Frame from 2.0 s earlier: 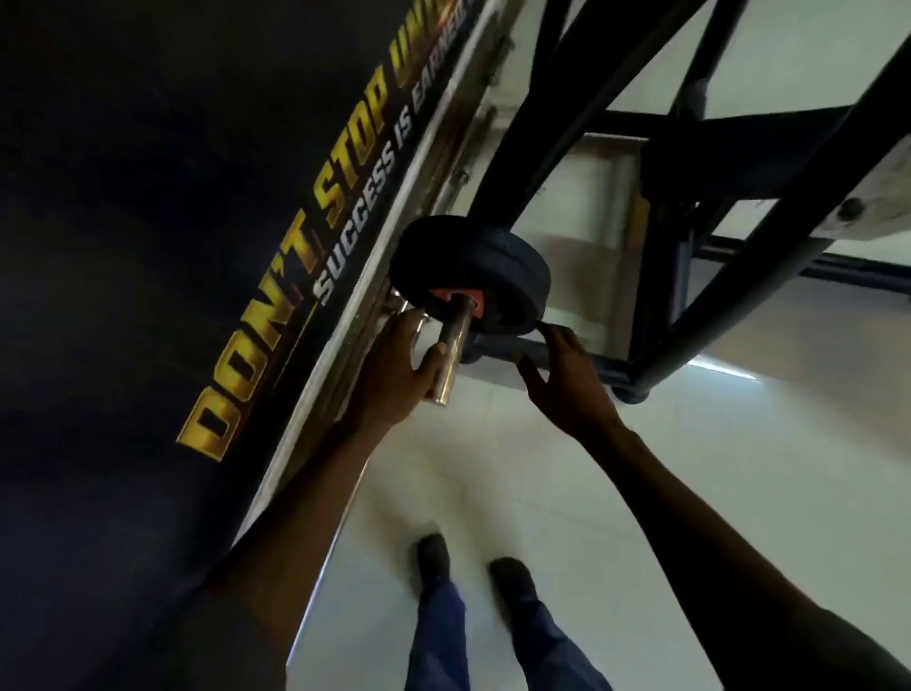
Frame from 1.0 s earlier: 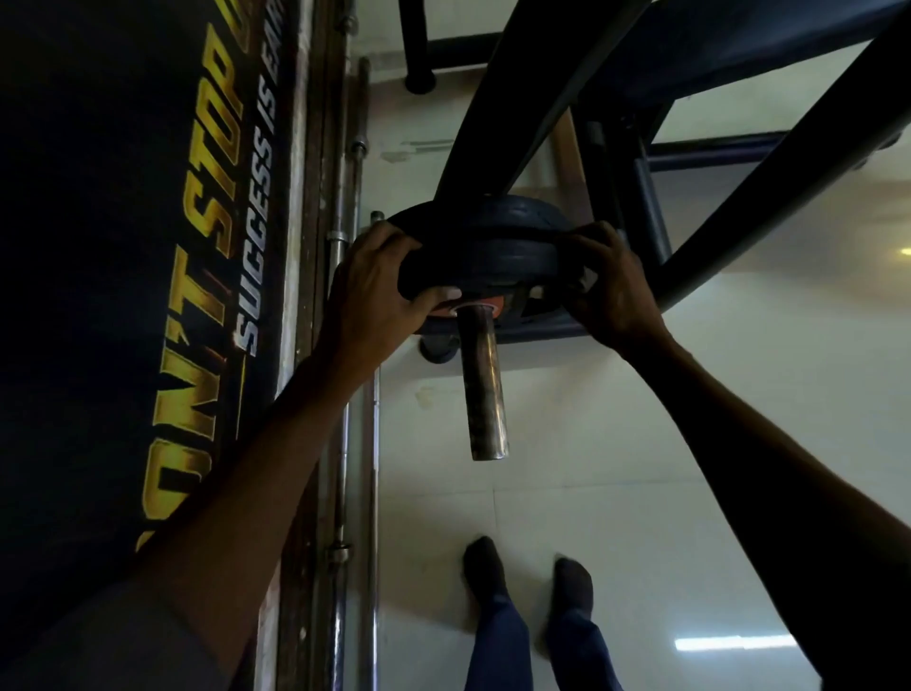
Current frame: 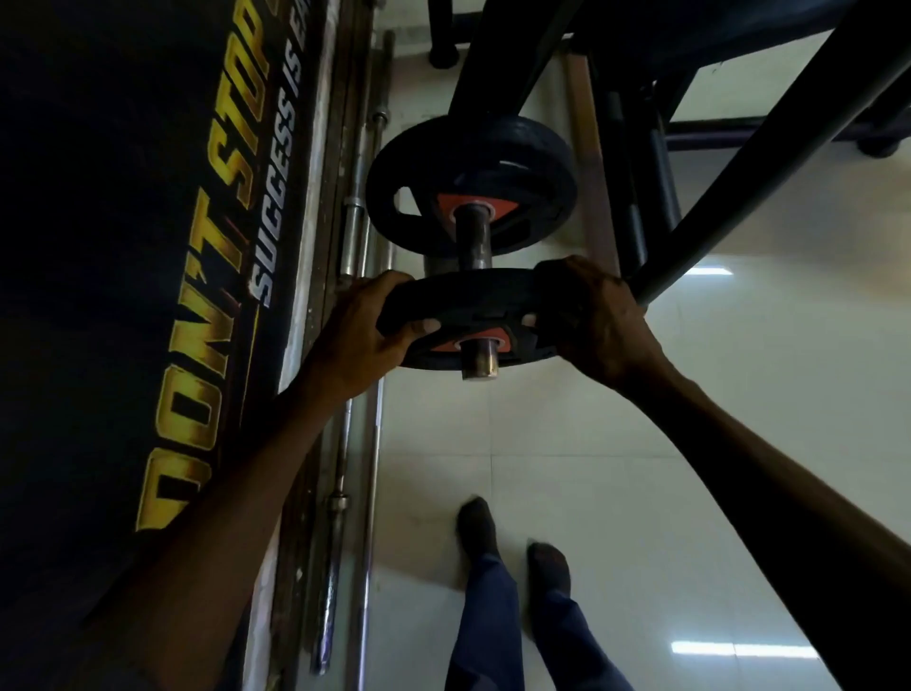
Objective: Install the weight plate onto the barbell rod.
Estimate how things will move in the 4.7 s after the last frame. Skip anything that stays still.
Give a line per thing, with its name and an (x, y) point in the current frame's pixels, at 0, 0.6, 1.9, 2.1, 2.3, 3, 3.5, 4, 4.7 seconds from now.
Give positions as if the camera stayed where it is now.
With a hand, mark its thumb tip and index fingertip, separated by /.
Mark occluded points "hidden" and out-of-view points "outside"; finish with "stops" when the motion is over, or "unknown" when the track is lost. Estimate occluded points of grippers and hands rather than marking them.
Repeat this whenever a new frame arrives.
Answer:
black weight plate with red center: (477, 321) (503, 464) hidden hidden outside outside outside outside outside
left hand: (438, 320)/(416, 292) (473, 497)/(427, 446) unknown
right hand: (535, 317)/(537, 286) (579, 461)/(576, 413) unknown

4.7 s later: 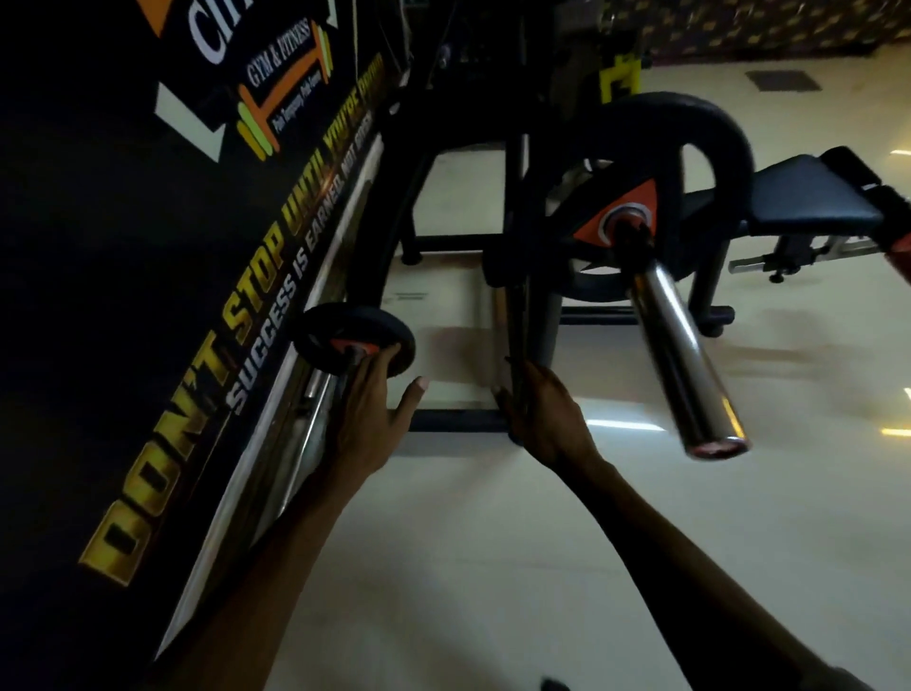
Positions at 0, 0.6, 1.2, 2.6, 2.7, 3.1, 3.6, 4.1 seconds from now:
black weight plate with red center: (354, 341) (354, 341) (356, 335) (300, 517) (291, 541) (317, 627) (686, 559) (795, 471)
left hand: (425, 375)/(402, 344) (313, 350)/(300, 325) (331, 328)/(329, 314) (253, 516)/(258, 490) (237, 537)/(245, 501) (226, 593)/(248, 521) (604, 471)/(592, 412) (721, 387)/(693, 336)
right hand: (495, 384)/(509, 352) (347, 352)/(356, 328) (385, 335)/(392, 322) (335, 505)/(342, 473) (333, 529)/(341, 492) (383, 621)/(427, 538) (850, 529)/(853, 433) outside

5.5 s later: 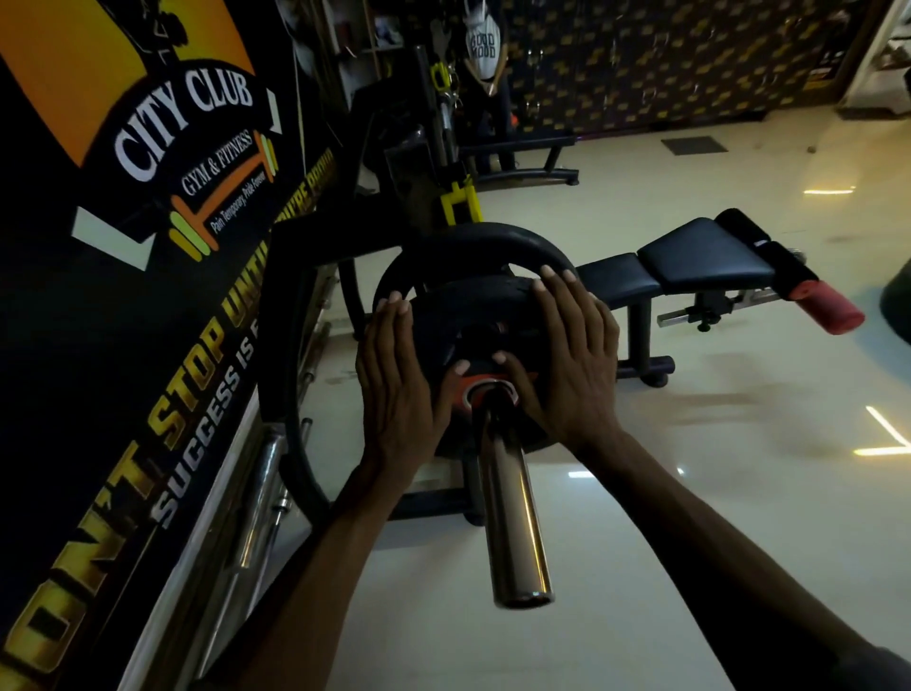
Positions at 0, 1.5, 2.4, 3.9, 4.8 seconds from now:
black weight plate with red center: (487, 370) (493, 407) hidden hidden hidden
left hand: (459, 357)/(398, 306) outside/(507, 626) outside outside (844, 104)/(818, 104)
right hand: (502, 348)/(545, 282) outside/(748, 683) outside outside (870, 105)/(866, 102)

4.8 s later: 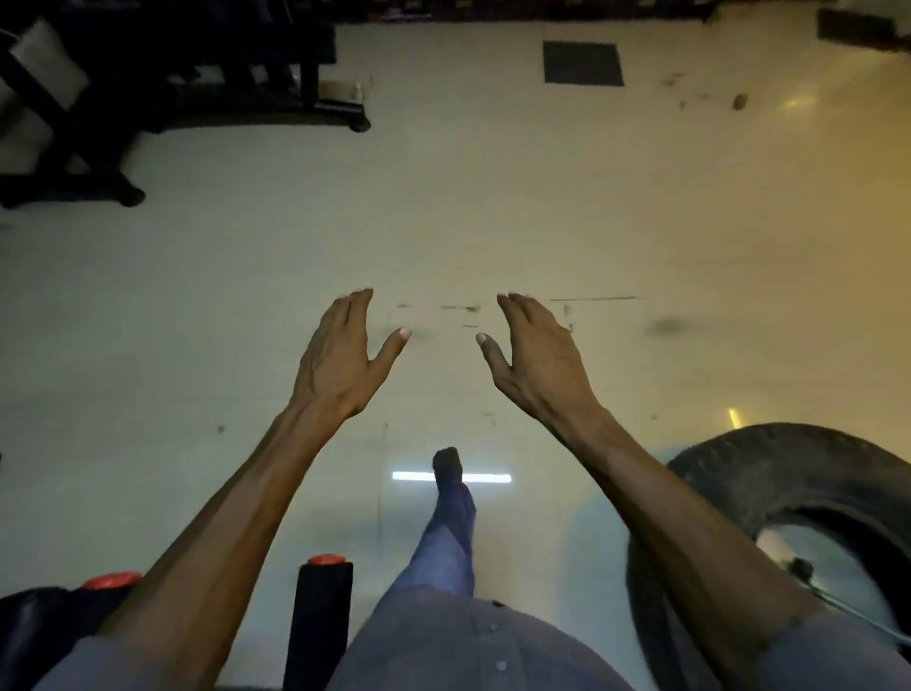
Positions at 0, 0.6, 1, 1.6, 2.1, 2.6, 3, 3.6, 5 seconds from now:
left hand: (401, 328)/(363, 290) (242, 86)/(202, 74) (122, 2)/(76, 1) outside outside outside outside outside outside
right hand: (488, 335)/(508, 299) (299, 77)/(307, 57) outside outside outside outside outside outside outside

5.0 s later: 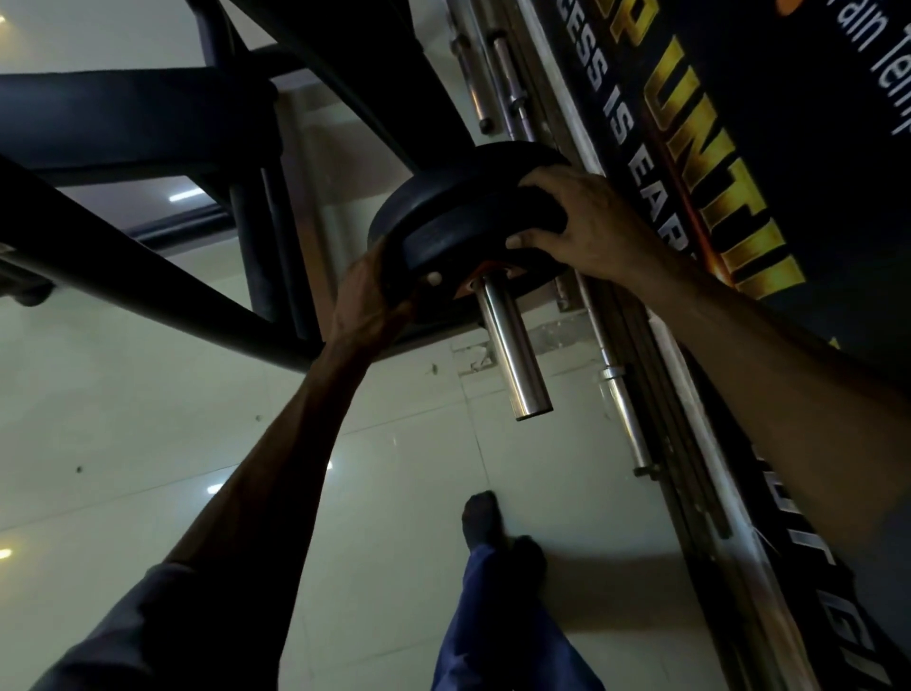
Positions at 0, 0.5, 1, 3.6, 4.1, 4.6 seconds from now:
black weight plate with red center: (481, 256) (504, 294) (552, 436) hidden hidden outside
left hand: (436, 273)/(402, 228) (462, 321)/(437, 288) (493, 502)/(483, 461) unknown
right hand: (504, 245)/(517, 198) (545, 299)/(553, 248) (614, 482)/(620, 427) unknown

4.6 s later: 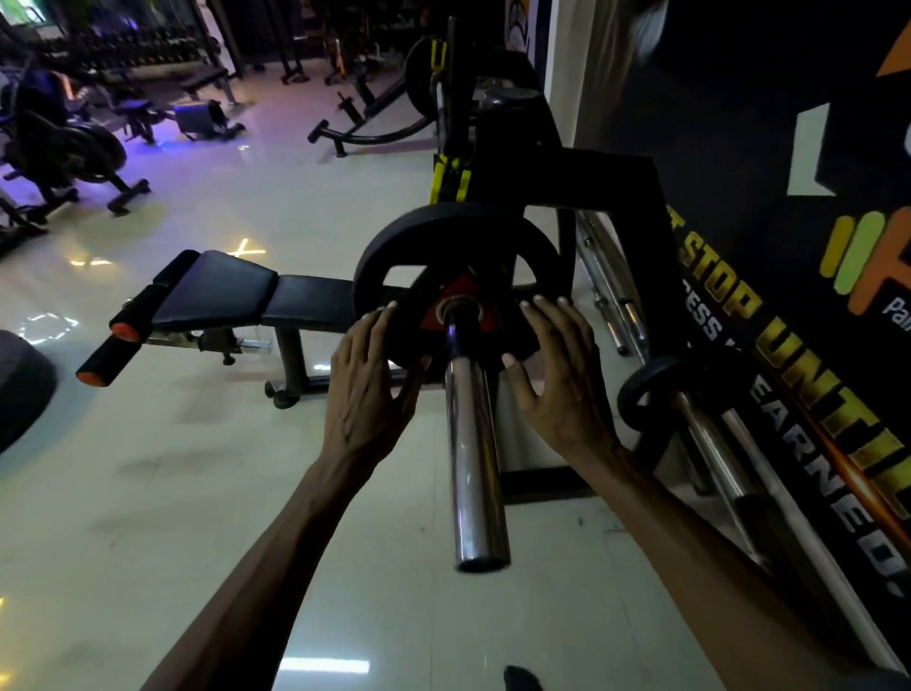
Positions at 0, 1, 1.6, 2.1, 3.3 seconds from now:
black weight plate with red center: (678, 390) (678, 390) (678, 390) (672, 389) (730, 495)
left hand: (423, 357)/(390, 305) (752, 521)/(699, 487) (721, 399)/(694, 375) (680, 384)/(660, 362) (742, 490)/(719, 466)
right hand: (510, 354)/(531, 304) (801, 534)/(808, 508) (773, 429)/(774, 407) (720, 367)/(716, 344) (802, 484)/(791, 455)

